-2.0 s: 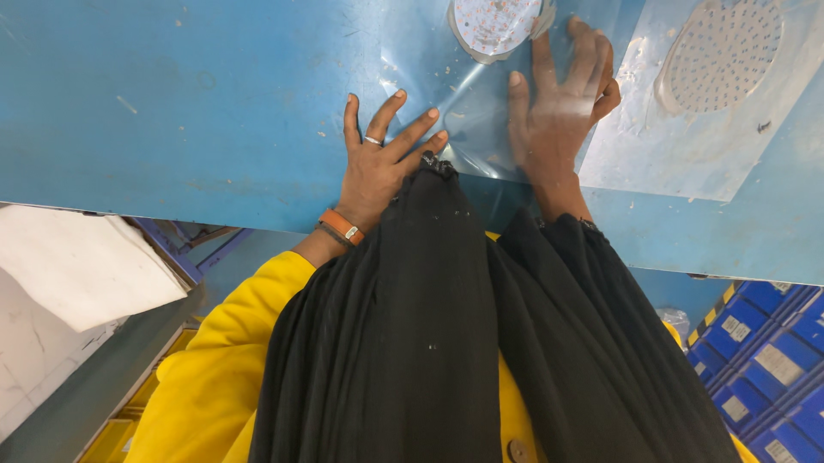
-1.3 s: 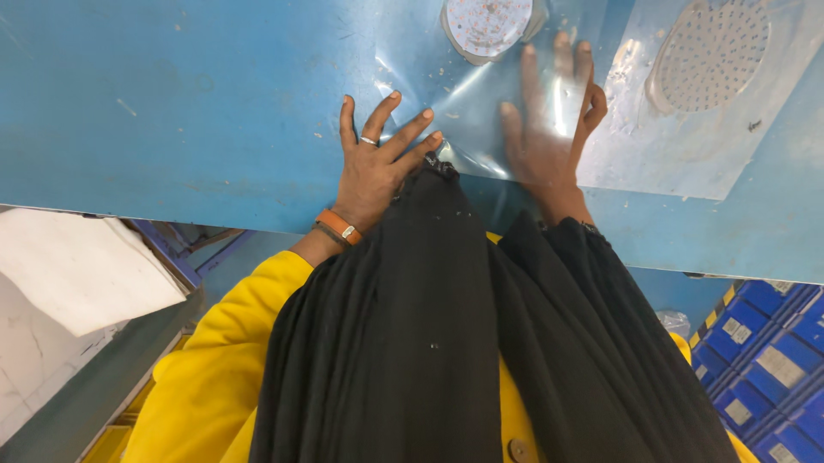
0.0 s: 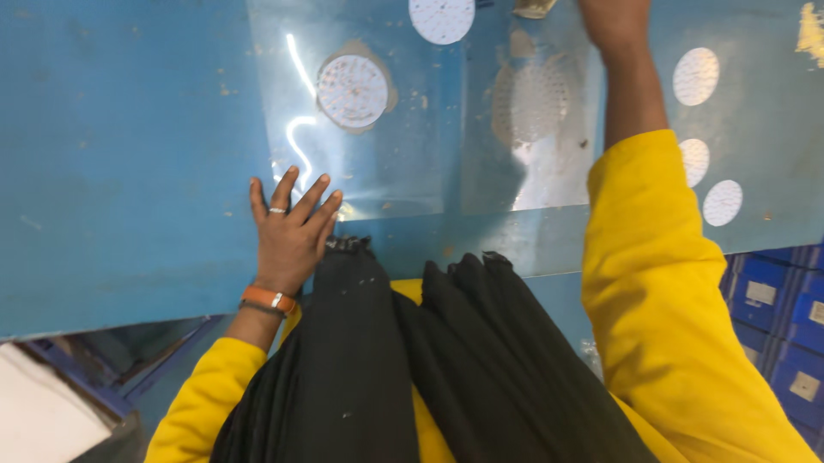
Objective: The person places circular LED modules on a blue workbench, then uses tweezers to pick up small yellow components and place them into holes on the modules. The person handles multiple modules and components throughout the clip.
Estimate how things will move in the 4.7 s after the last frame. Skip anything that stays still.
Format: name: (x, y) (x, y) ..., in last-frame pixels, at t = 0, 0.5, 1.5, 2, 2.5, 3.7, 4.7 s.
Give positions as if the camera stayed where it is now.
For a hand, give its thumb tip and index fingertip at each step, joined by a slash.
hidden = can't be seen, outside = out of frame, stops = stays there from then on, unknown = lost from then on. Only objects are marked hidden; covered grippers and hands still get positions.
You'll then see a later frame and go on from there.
flat metal scraper blade: (534, 6) (537, 12) (323, 69) (310, 110) (353, 134) (339, 111) (364, 140)

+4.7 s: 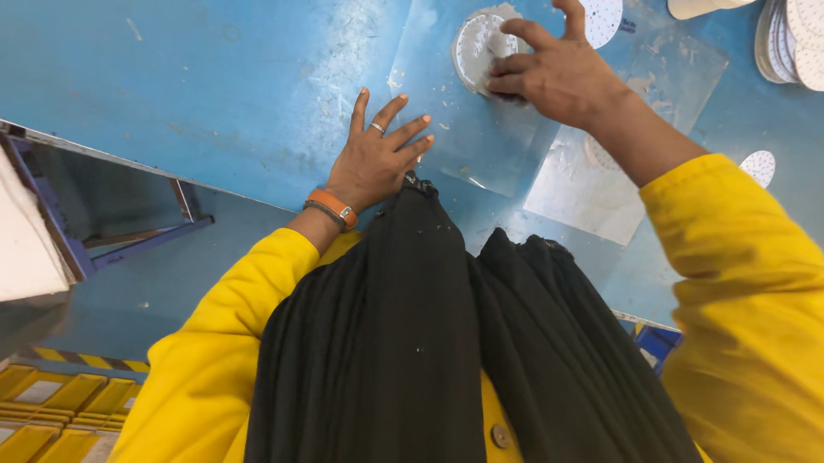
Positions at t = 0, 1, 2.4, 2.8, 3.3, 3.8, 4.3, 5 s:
clear plastic stencil sheet: (483, 64) (483, 64) (483, 64) (483, 64) (483, 64) (483, 64) (483, 64) (502, 45)
flat metal scraper blade: (505, 93) (637, 83) (498, 62) (501, 49) (487, 19) (517, 91) (726, 38) (692, 41)
left hand: (414, 161)/(429, 142) (414, 161)/(429, 145) (416, 160)/(431, 142) (416, 160)/(430, 142) (415, 162)/(429, 144) (416, 160)/(429, 142) (411, 158)/(431, 140) (445, 116)/(457, 100)
right hand: (521, 82)/(497, 80) (656, 103)/(645, 76) (519, 62)/(493, 63) (544, 48)/(506, 44) (523, 23)/(497, 14) (552, 87)/(511, 88) (715, 51)/outside (719, 58)/(809, 18)

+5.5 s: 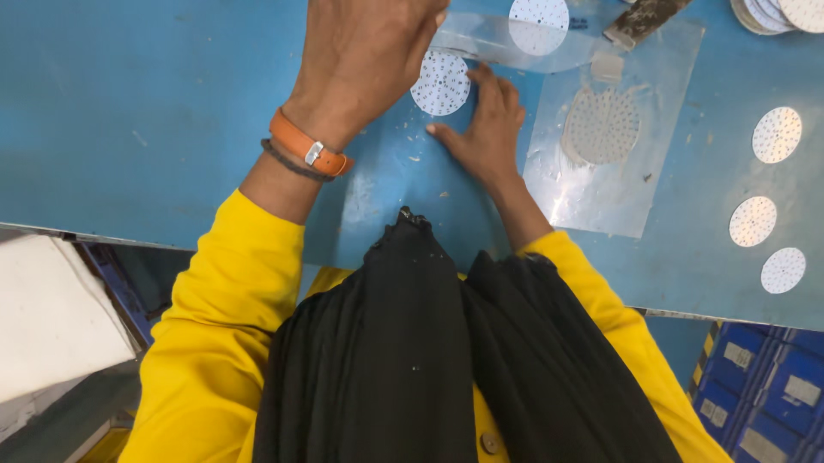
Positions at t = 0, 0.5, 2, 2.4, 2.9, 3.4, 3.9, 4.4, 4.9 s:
clear plastic stencil sheet: (496, 39) hidden (451, 81) (459, 55) (470, 30) (456, 65) (451, 87) (450, 100) (452, 113)
small white round LED board: (440, 84) (436, 87) hidden outside outside outside outside hidden hidden
small white round LED board: (538, 23) (538, 23) (548, 19) (583, 113) (449, 119) (445, 119) (441, 113) (446, 102) (448, 98)
right hand: (435, 133)/(473, 77) (424, 122)/(455, 55) (534, 68)/outside (545, 152)/(604, 74) (462, 129)/(421, 119) (428, 156)/(478, 110) (441, 149)/(475, 96) (451, 133)/(476, 111) (460, 131)/(478, 116)

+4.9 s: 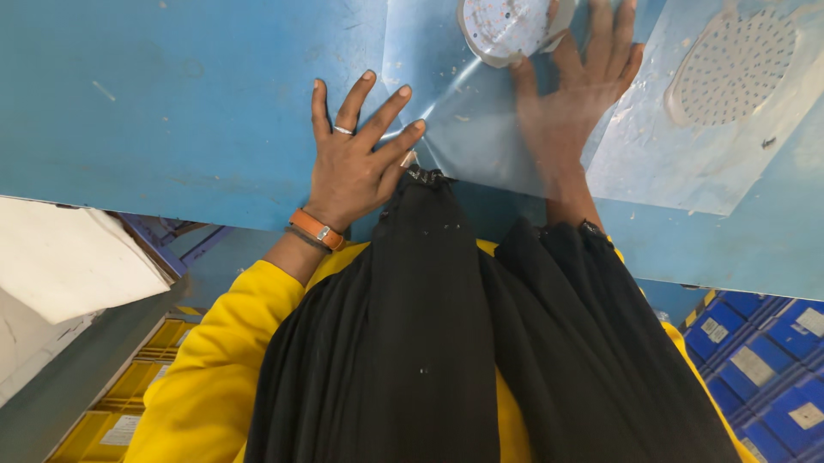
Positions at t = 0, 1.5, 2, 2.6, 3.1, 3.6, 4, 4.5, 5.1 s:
clear plastic stencil sheet: (505, 32) (502, 53) (502, 48) stops
small white round LED board: (506, 19) (507, 37) (505, 35) stops

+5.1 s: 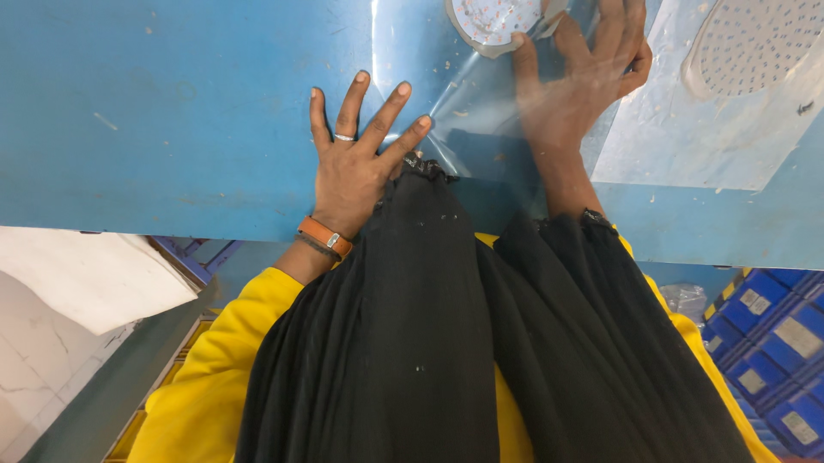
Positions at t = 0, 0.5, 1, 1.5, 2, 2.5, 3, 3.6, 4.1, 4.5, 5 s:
clear plastic stencil sheet: (494, 30) (495, 28) (494, 30) (495, 31) (495, 34) (494, 33) (502, 14) outside stops
small white round LED board: (497, 13) (498, 10) (497, 12) (499, 15) (498, 19) (498, 18) outside stops
left hand: (398, 149)/(433, 122) (400, 151)/(433, 121) (399, 148)/(434, 121) (402, 151)/(433, 123) (403, 150)/(433, 121) (400, 150)/(434, 120) (408, 150)/(428, 121) (427, 162)/(440, 138) (408, 82)/(412, 46) (398, 52)/(396, 13) (396, 80)/(393, 46)
right hand: (514, 43)/(548, 25) (514, 42)/(549, 23) (513, 40)/(550, 21) (515, 46)/(552, 21) (516, 49)/(554, 11) (518, 48)/(551, 12) (534, 99)/(566, 44) outside outside outside outside

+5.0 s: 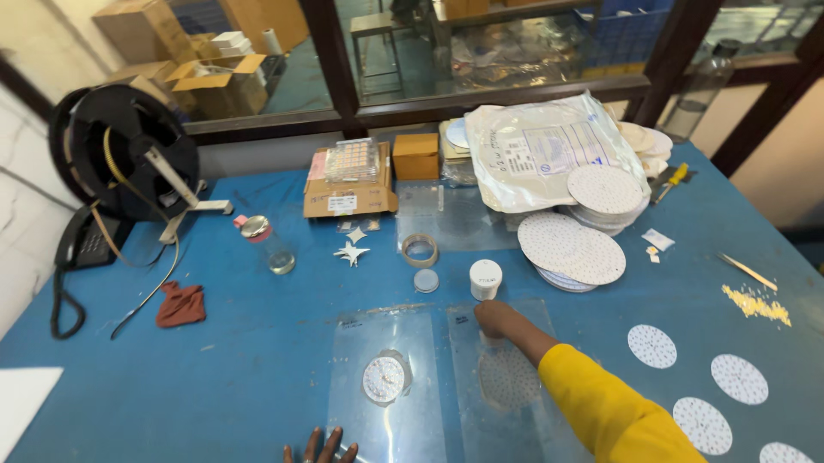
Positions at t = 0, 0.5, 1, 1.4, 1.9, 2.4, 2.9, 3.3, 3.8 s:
flat metal scraper blade: (485, 322) (487, 316) (494, 318) (497, 333) (390, 350) (368, 373) (377, 371) (395, 373) (381, 366)
left hand: (352, 460)/(352, 439) outside/(358, 439) outside/(357, 440) outside/(356, 437) outside/(360, 437) outside/(362, 438) outside/(361, 439) outside/(359, 439) outside/(358, 439)
right hand: (486, 326)/(483, 318) (486, 317)/(481, 314) (496, 322)/(494, 321) (513, 334)/(497, 334) (415, 356)/(398, 347) (387, 382)/(372, 371) (408, 364)/(382, 367) (424, 378)/(400, 373) (407, 365)/(385, 357)

